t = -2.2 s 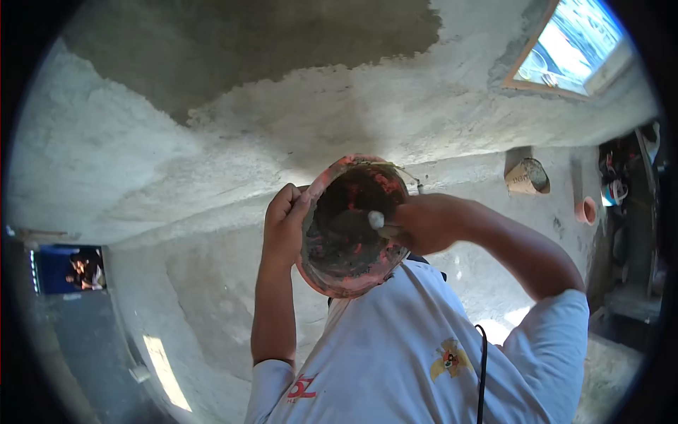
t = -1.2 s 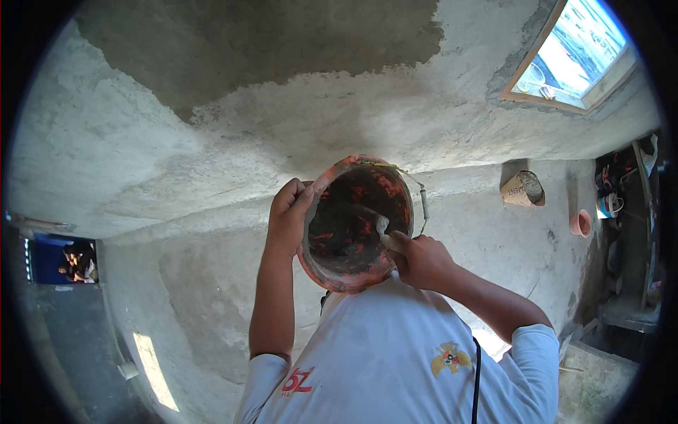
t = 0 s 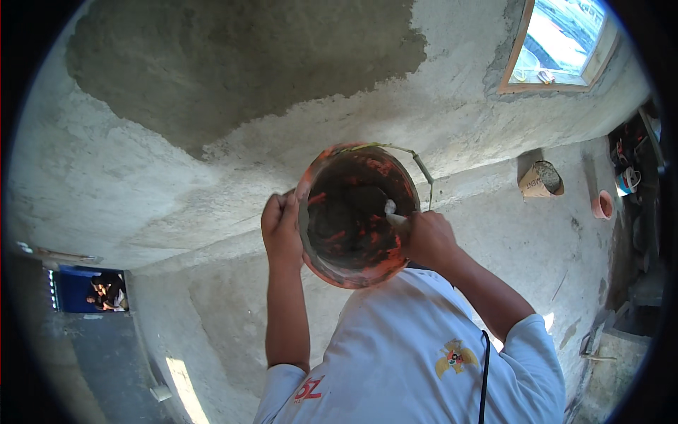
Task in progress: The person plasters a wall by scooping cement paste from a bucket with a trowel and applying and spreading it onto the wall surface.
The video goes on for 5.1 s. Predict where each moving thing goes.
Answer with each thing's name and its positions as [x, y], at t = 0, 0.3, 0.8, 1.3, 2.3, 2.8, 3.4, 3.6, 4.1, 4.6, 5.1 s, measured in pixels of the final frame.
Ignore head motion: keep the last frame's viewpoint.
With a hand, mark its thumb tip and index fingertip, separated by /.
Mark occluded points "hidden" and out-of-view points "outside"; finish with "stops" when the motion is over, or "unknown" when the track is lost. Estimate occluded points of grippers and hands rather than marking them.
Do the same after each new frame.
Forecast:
orange cement-stained bucket: [357, 216] [375, 236] [371, 243] [353, 219] [352, 211] [363, 202] [344, 224] [347, 226] [336, 232] [334, 232] [341, 238]
metal trowel with wooden handle: [388, 207] [400, 224] [394, 217] [376, 194] [374, 208] [368, 199] [345, 215] [358, 213] [326, 237] [345, 211] [338, 255]
left hand: [292, 196]/[295, 210] [314, 235]/[320, 248] [310, 208]/[315, 218] [272, 190]/[289, 190] [315, 177]/[315, 184] [323, 172]/[327, 179] [317, 186]/[320, 195] [311, 194]/[316, 201] [307, 204]/[311, 207] [293, 215]/[299, 216] [305, 224]/[306, 230]
right hand: [402, 237]/[412, 237] [418, 240]/[429, 243] [421, 232]/[428, 227] [407, 209]/[416, 201] [389, 233]/[387, 223] [378, 227]/[378, 218] [363, 240]/[365, 241] [367, 234]/[368, 235] [348, 261]/[349, 262] [368, 235]/[367, 235] [371, 268]/[369, 266]

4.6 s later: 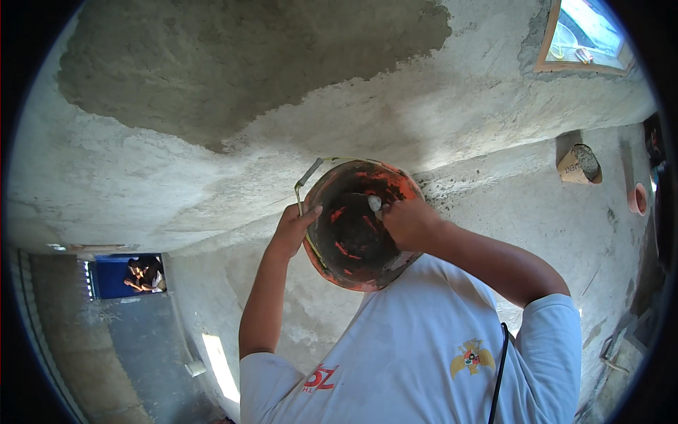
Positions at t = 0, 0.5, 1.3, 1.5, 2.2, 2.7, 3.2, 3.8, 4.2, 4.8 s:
orange cement-stained bucket: [362, 225] [367, 233] [367, 238] [363, 243] [345, 213] [354, 193] [350, 190] [352, 192] [348, 187] [375, 197]
metal trowel with wooden handle: [373, 204] [365, 249] [361, 246] [365, 258] [389, 212] [400, 190] [417, 179] [418, 192] [406, 181] [406, 189]
left hand: [319, 208]/[326, 208] [330, 219]/[332, 224] [331, 234]/[332, 234] [326, 237]/[329, 226] [298, 206]/[306, 206] [308, 172]/[313, 184] [314, 175]/[317, 182] [328, 176]/[324, 187] [323, 173]/[318, 187] [346, 179]/[342, 186]
right hand: [396, 230]/[396, 229] [398, 264]/[397, 261] [401, 265]/[391, 259] [403, 266]/[400, 266] [436, 244]/[420, 218] [438, 225]/[424, 198] [443, 213]/[444, 203] [442, 217]/[442, 203] [433, 209]/[435, 197] [434, 210]/[434, 201]

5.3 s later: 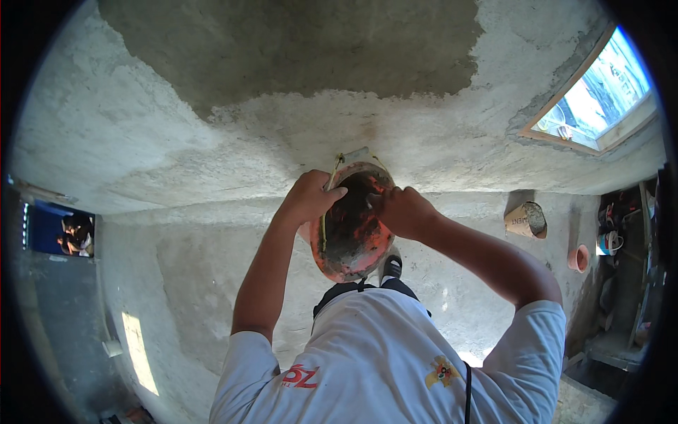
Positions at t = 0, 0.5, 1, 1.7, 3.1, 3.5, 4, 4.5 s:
orange cement-stained bucket: [351, 220] [373, 234] [383, 242] [354, 191] [322, 172] [315, 183] [275, 176] [262, 184]
metal trowel with wooden handle: [371, 198] [380, 216] [384, 255] [403, 228] [404, 187] [393, 177] [349, 152] [330, 162]
left hand: [345, 190]/[330, 193] [370, 193]/[362, 187] [389, 201]/[380, 194] [342, 172]/[329, 178] [277, 175]/[280, 169] [273, 191]/[277, 187] [236, 184]/[240, 177] [227, 184]/[231, 178]
right hand: [390, 214]/[388, 204] [393, 239]/[399, 232] [395, 253]/[406, 253] [425, 256]/[416, 256] [418, 215]/[405, 222] [412, 198]/[401, 212] [370, 178]/[356, 190] [342, 195]/[329, 203]

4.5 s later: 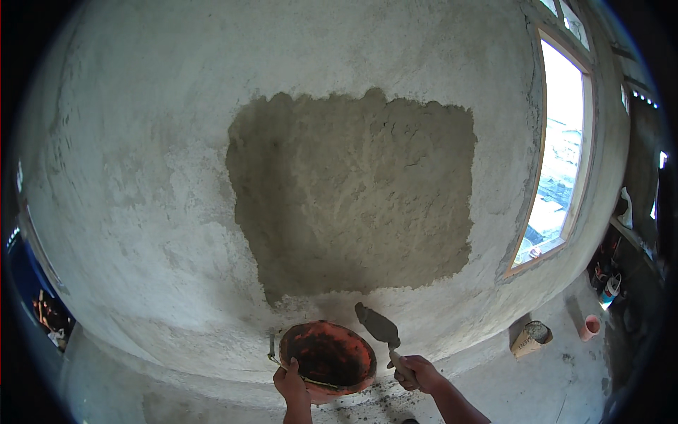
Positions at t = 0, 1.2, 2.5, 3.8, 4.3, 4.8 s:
orange cement-stained bucket: [327, 360] [344, 342] [342, 356] [339, 348] [350, 349] [354, 341]
metal trowel with wooden handle: [389, 338] [416, 268] [397, 158] [393, 195] [427, 161] [417, 176]
left hand: [294, 359]/[297, 355] [305, 346]/[308, 341] [307, 358]/[308, 355] [305, 354]/[307, 350] [316, 351]/[320, 348] [319, 342]/[320, 337]
right hand: [403, 358]/[390, 368] [437, 285]/[421, 300] [433, 185]/[419, 162] [418, 232]/[413, 201] [442, 199]/[446, 175] [421, 215]/[427, 195]

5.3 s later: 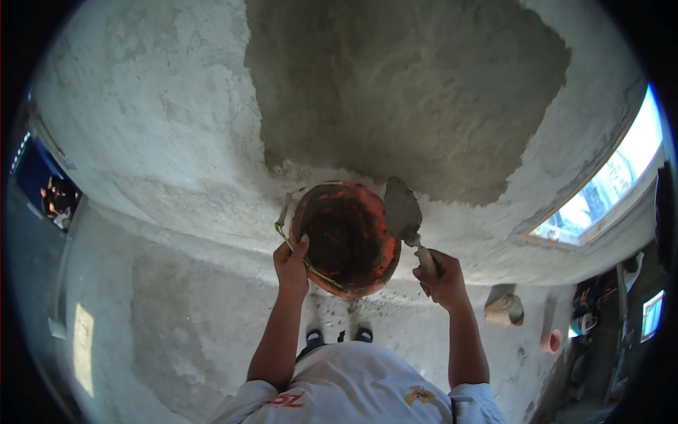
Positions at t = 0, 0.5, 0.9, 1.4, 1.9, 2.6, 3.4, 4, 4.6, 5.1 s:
orange cement-stained bucket: [344, 238] [326, 262] [300, 272] [305, 287] [333, 268] [346, 269] [346, 274] [327, 253] [316, 269] [306, 270]
metal trowel with wooden handle: [409, 230] [346, 277] [299, 270] [302, 290] [332, 277] [339, 296] [324, 287] [386, 267] [465, 123] [397, 229]
left hand: [305, 237]/[310, 231] [298, 250]/[290, 263] [271, 254]/[270, 242] [278, 257]/[279, 246] [304, 239]/[304, 232] [321, 240]/[321, 235] [338, 254]/[342, 244] [289, 232]/[289, 222] [273, 252]/[276, 245] [262, 265]/[263, 255]
right hand: [414, 272]/[417, 262] [360, 299]/[361, 282] [308, 291]/[308, 281] [311, 300]/[311, 295] [341, 296]/[342, 293] [345, 307]/[348, 301] [334, 287]/[338, 295] [411, 274]/[398, 284] [482, 158]/[455, 144] [412, 254]/[390, 249]

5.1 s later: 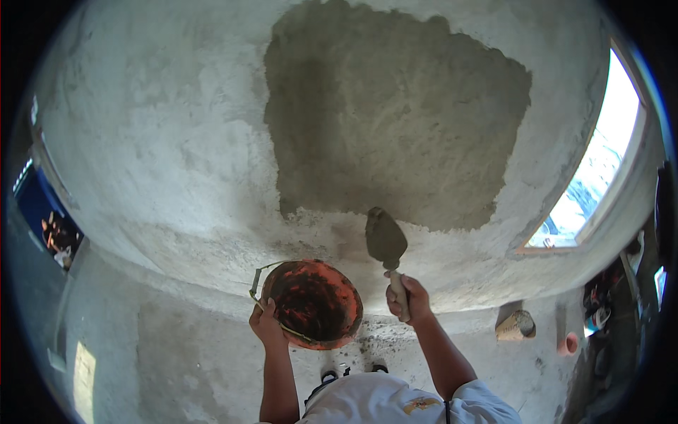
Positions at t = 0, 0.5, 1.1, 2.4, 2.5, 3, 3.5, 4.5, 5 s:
orange cement-stained bucket: [311, 304] [330, 315] [346, 311] [380, 313] [380, 315] [389, 319] [408, 324] [371, 329] [349, 321]
metal trowel with wooden handle: [390, 257] [451, 287] [443, 267] [446, 253] [444, 268] [465, 246] [449, 241] [434, 267] [422, 262]
left hand: [270, 303]/[271, 294] [292, 303]/[293, 295] [303, 304]/[304, 294] [347, 306]/[345, 298] [346, 307]/[344, 299] [356, 314]/[352, 304] [377, 325]/[368, 315] [333, 323]/[331, 312] [312, 311]/[311, 301]
right hand: [406, 276]/[386, 275] [443, 301]/[436, 305] [442, 286]/[449, 280] [454, 270]/[458, 267] [456, 282]/[459, 278] [469, 262]/[475, 259] [452, 259]/[458, 254] [423, 276]/[423, 283] [413, 265]/[404, 273]

